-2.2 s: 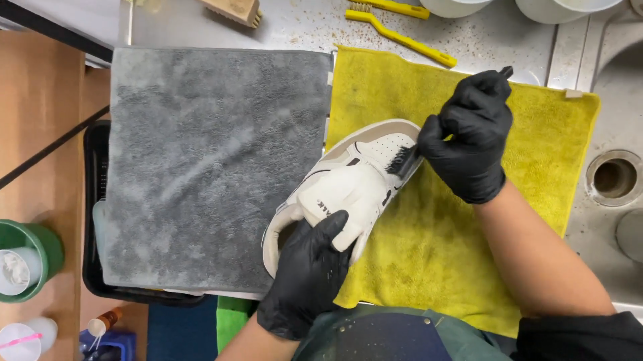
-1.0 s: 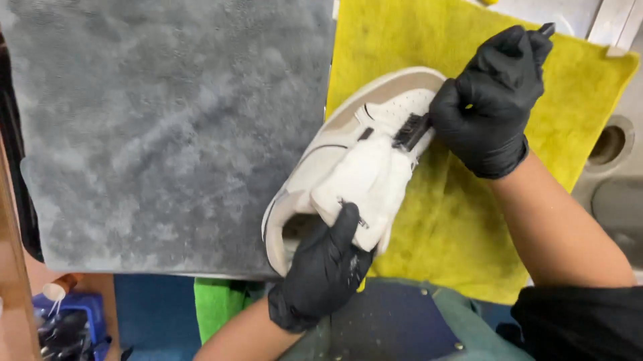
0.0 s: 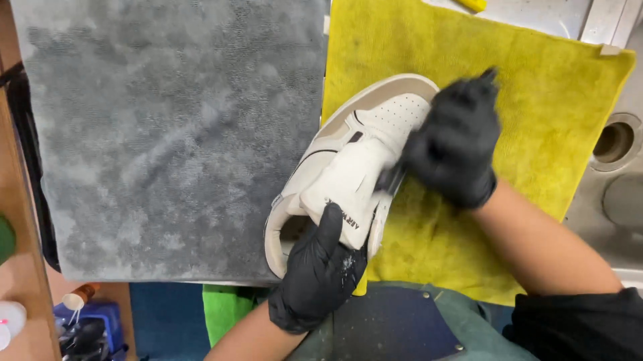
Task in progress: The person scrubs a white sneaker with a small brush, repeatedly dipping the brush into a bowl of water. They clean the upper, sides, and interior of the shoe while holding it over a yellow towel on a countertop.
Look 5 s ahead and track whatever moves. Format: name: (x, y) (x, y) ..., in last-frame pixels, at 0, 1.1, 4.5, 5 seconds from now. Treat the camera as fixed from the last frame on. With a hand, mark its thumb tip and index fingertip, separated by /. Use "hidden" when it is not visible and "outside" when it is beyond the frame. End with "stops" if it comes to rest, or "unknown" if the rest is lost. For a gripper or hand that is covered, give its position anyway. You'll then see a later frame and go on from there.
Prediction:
white sneaker: (352, 172) (355, 167) (386, 190) (403, 220)
small black brush: (406, 163) (419, 140) (572, 78) hidden
left hand: (331, 210)/(353, 180) (356, 223)/(358, 196) (347, 205)/(359, 166) (396, 258)/(399, 200)
right hand: (425, 123)/(431, 144) (455, 127)/(467, 149) (626, 79)/(575, 82) unknown

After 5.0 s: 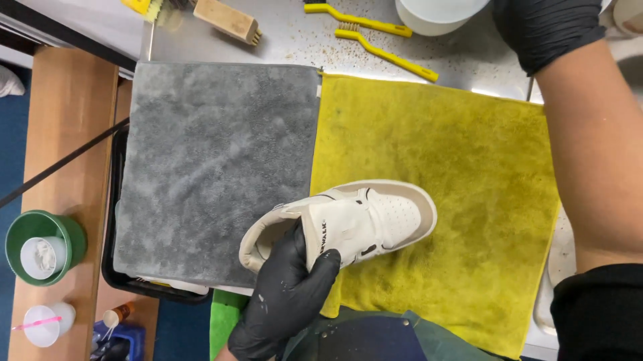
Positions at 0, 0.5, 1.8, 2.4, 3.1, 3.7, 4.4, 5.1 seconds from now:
white sneaker: (342, 223) (347, 224) (336, 221) (340, 220) (354, 222) (346, 224) (350, 225) (337, 236)
small black brush: hidden hidden (354, 244) (360, 239) (411, 164) (393, 230) (436, 139) (424, 156)
left hand: (334, 251)/(340, 208) (360, 232)/(328, 188) (352, 225)/(326, 174) (362, 235)/(331, 179) (338, 218)/(344, 185) (315, 213)/(313, 193) (339, 264)/(341, 235) (347, 295)/(349, 247)

